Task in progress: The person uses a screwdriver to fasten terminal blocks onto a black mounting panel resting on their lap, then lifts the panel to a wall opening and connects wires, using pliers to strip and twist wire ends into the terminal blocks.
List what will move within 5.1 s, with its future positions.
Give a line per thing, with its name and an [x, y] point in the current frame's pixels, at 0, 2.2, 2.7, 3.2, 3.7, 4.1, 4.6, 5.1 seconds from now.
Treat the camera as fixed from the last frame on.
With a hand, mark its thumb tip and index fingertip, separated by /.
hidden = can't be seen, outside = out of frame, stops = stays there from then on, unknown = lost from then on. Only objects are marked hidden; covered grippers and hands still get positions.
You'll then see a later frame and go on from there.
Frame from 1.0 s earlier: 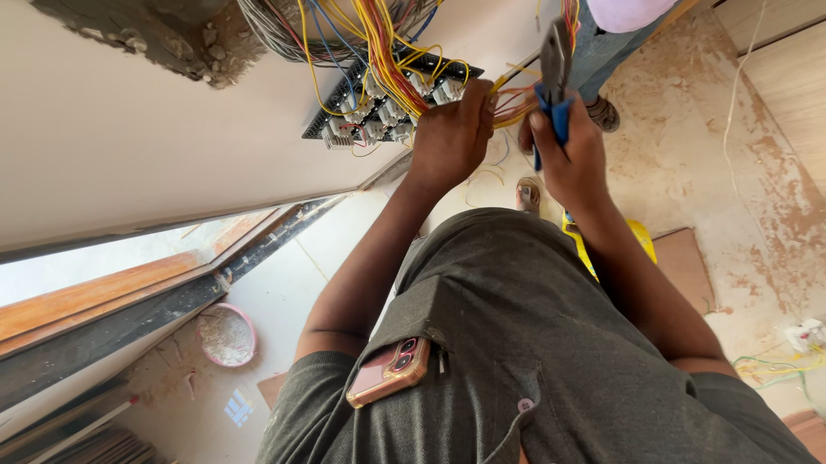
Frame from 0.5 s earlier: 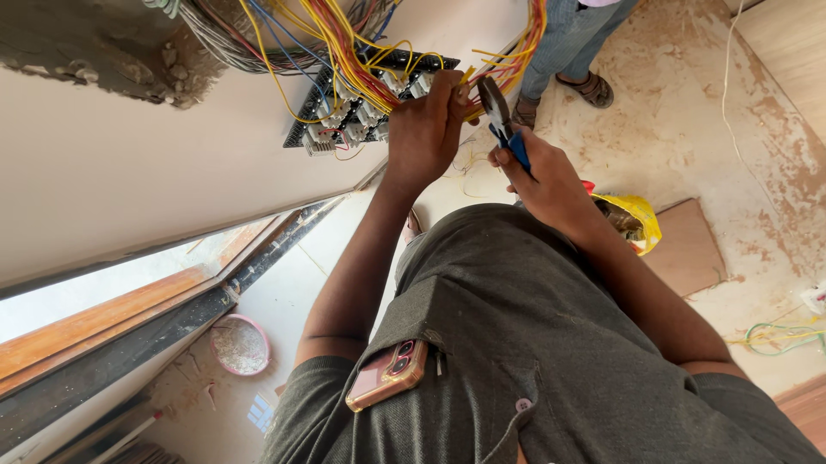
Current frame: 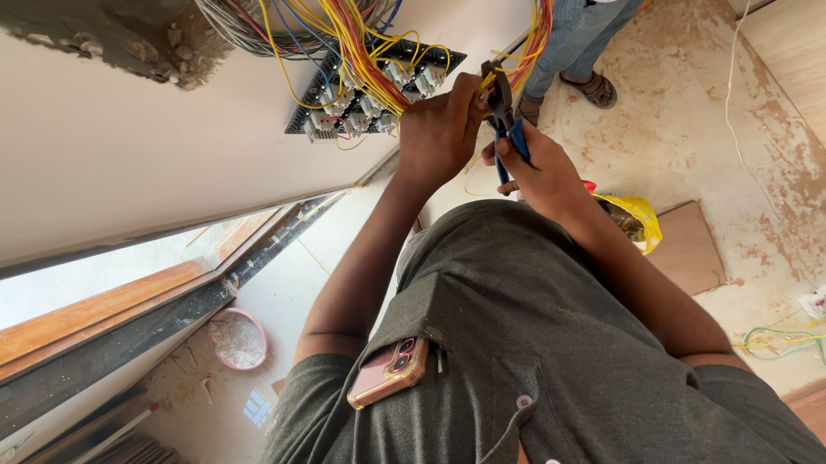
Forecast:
blue-handled pliers: [506, 121] [508, 132] [505, 141] [520, 152] [508, 160] [494, 149] [512, 144] [505, 136]
bundle of yellow and red wires: [432, 113] [473, 120] [438, 115] [440, 132] [434, 142] [439, 122] stops
left hand: [482, 93]/[473, 90] [478, 107]/[474, 108] [475, 114]/[476, 102] [477, 145]/[481, 125] [482, 156]/[482, 137] [479, 127]/[476, 114] [473, 133]/[480, 109] [473, 125]/[474, 108]
right hand: [499, 141]/[494, 143] [490, 147]/[489, 161] [496, 156]/[489, 176] [516, 157]/[517, 141] [493, 176]/[497, 191] [470, 164]/[481, 182] [503, 151]/[488, 145] [495, 156]/[495, 164]

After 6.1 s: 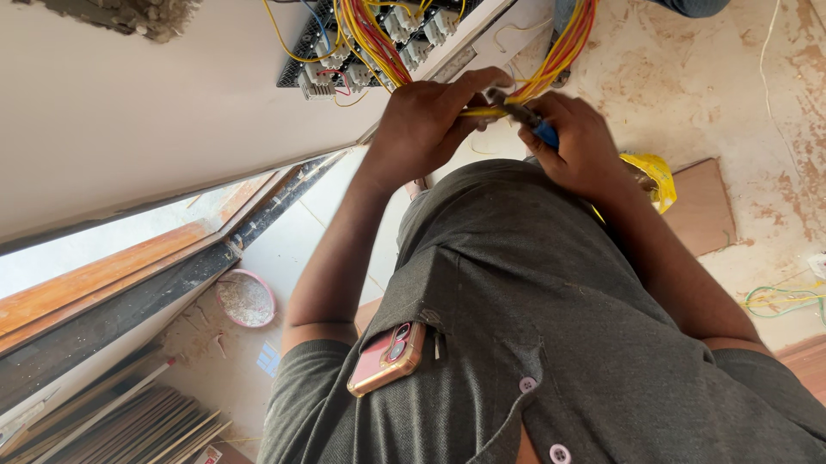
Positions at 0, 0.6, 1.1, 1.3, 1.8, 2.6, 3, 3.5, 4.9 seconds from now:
blue-handled pliers: [532, 120] [525, 102] [544, 96] [535, 107] [518, 119] [508, 108] [505, 98] [502, 101] [530, 102]
bundle of yellow and red wires: [439, 103] [441, 91] [427, 82] [420, 78] [416, 84] [426, 83] [424, 87] [426, 85] [422, 78]
left hand: [490, 120]/[501, 73] [494, 83]/[495, 63] [481, 66]/[472, 55] [470, 65]/[462, 58] [469, 73]/[458, 62] [471, 83]/[472, 67] [472, 84]/[474, 71] [470, 86]/[471, 70] [472, 77]/[467, 63]
right hand: [519, 135]/[522, 111] [500, 116]/[504, 130] [529, 106]/[519, 132] [522, 120]/[517, 140] [506, 134]/[514, 151] [497, 126]/[498, 132] [496, 121]/[509, 123] [486, 124]/[480, 121] [520, 117]/[515, 135]

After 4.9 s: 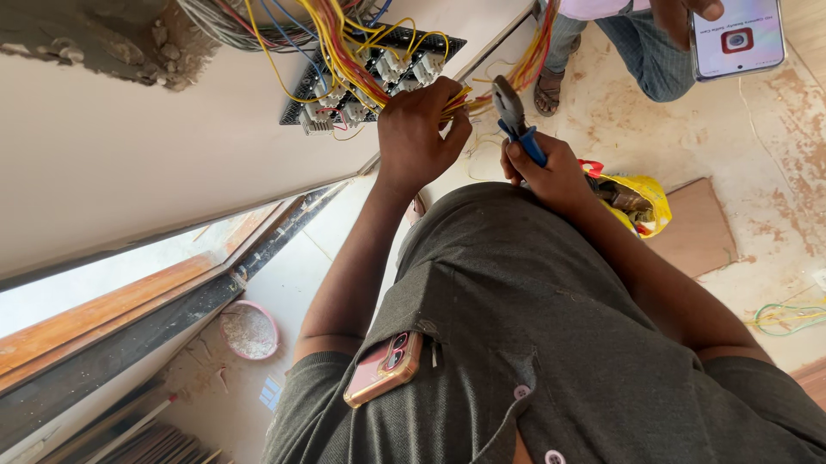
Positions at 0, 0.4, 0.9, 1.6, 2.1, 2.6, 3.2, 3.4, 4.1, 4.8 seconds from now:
blue-handled pliers: [518, 129] [515, 137] [507, 134] [496, 124] [495, 124] [494, 128] [494, 129] [492, 129] [496, 132] [492, 136]
left hand: [461, 108]/[456, 96] [461, 95]/[456, 83] [457, 96]/[453, 75] [452, 98]/[450, 78] [456, 104]/[455, 93] [456, 120]/[456, 100] [460, 122]/[458, 103] [461, 121]/[459, 104] [460, 129]/[461, 110] [451, 128]/[451, 111]
right hand: [508, 143]/[506, 160] [507, 154]/[505, 155] [499, 152]/[499, 161] [488, 141]/[487, 149] [486, 138]/[483, 144] [488, 147]/[491, 151] [472, 147]/[480, 155] [473, 139]/[476, 160] [484, 147]/[494, 173] [482, 153]/[475, 147]

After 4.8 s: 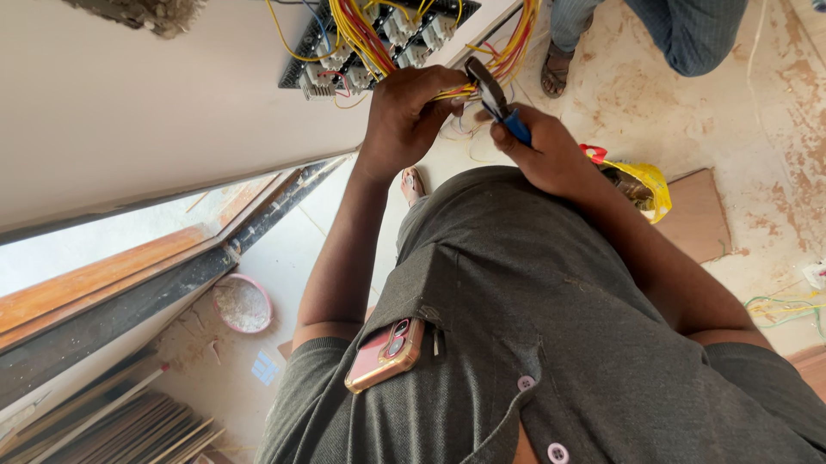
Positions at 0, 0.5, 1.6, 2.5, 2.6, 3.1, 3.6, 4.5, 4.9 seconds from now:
blue-handled pliers: [502, 112] [503, 108] [509, 106] [509, 107] [511, 110] [549, 90] [517, 122] [511, 58] [527, 111]
bundle of yellow and red wires: [416, 90] [419, 88] [421, 85] [419, 90] [421, 92] [419, 88] [410, 85] [419, 80] [423, 71]
left hand: [460, 101]/[462, 82] [468, 100]/[470, 83] [460, 88]/[463, 73] [463, 103]/[465, 84] [465, 106]/[469, 87] [457, 92]/[458, 72] [450, 88]/[447, 78] [464, 84]/[468, 58] [469, 68]/[466, 51]
right hand: [491, 130]/[483, 123] [490, 128]/[498, 140] [499, 121]/[502, 111] [498, 122]/[501, 116] [498, 125]/[507, 127] [536, 108]/[516, 116] [508, 140]/[502, 133] [497, 59]/[508, 39] [519, 135]/[521, 104]

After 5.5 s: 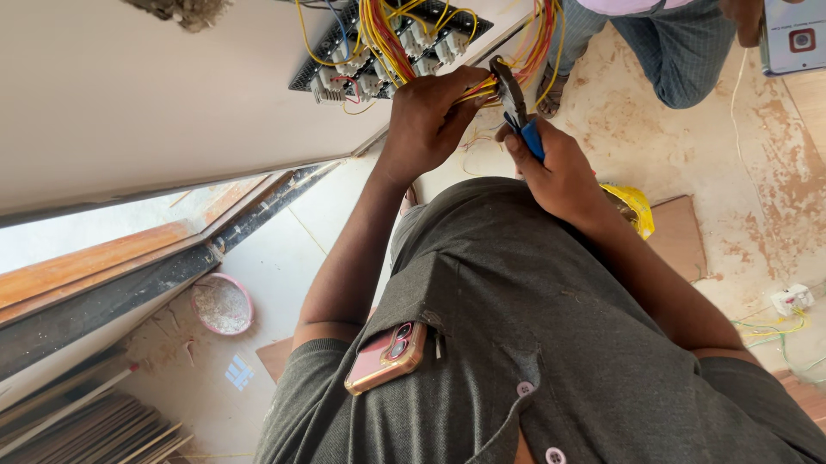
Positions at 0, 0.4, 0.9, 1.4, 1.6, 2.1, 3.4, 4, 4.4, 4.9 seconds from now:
blue-handled pliers: [519, 117] [518, 119] [536, 119] [528, 96] [507, 83] [509, 85] [517, 111] [508, 127] [515, 119] [507, 85]
left hand: [476, 99]/[484, 75] [477, 105]/[487, 83] [476, 99]/[477, 79] [459, 103]/[456, 74] [460, 111]/[457, 73] [459, 111]/[453, 64] [477, 106]/[478, 85] [468, 108]/[470, 82] [470, 105]/[471, 79] [468, 111]/[467, 85]
right hand: [508, 140]/[505, 137] [509, 141]/[519, 123] [517, 140]/[509, 137] [512, 110]/[517, 92] [506, 95]/[509, 72] [503, 97]/[510, 84] [507, 131]/[515, 116] [492, 162]/[492, 143] [495, 142]/[500, 145] [495, 105]/[499, 99]

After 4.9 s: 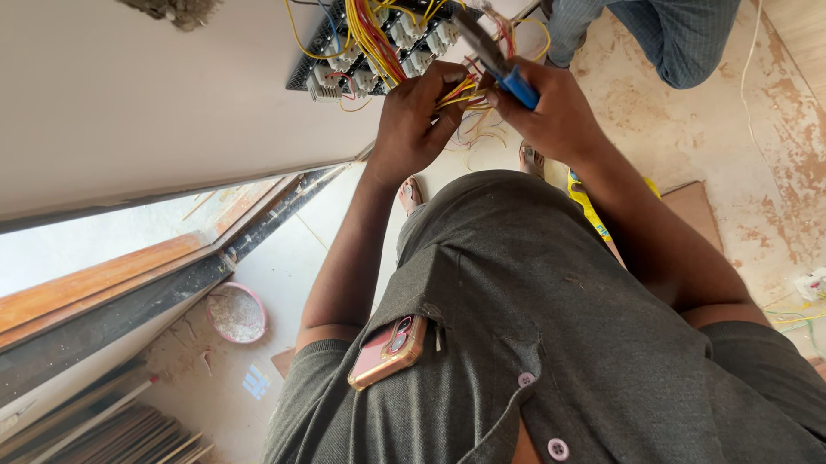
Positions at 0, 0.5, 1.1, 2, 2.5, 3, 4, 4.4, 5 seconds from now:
blue-handled pliers: [503, 72] [537, 68] [515, 109] [508, 115] [539, 98] [514, 96] [531, 117] [511, 111] [499, 109]
right hand: [493, 94]/[496, 87] [516, 85]/[523, 67] [508, 130]/[509, 104] [494, 136]/[498, 133] [515, 124]/[516, 132] [491, 114]/[495, 100] [525, 136]/[523, 144] [509, 133]/[516, 134] [494, 130]/[484, 128]

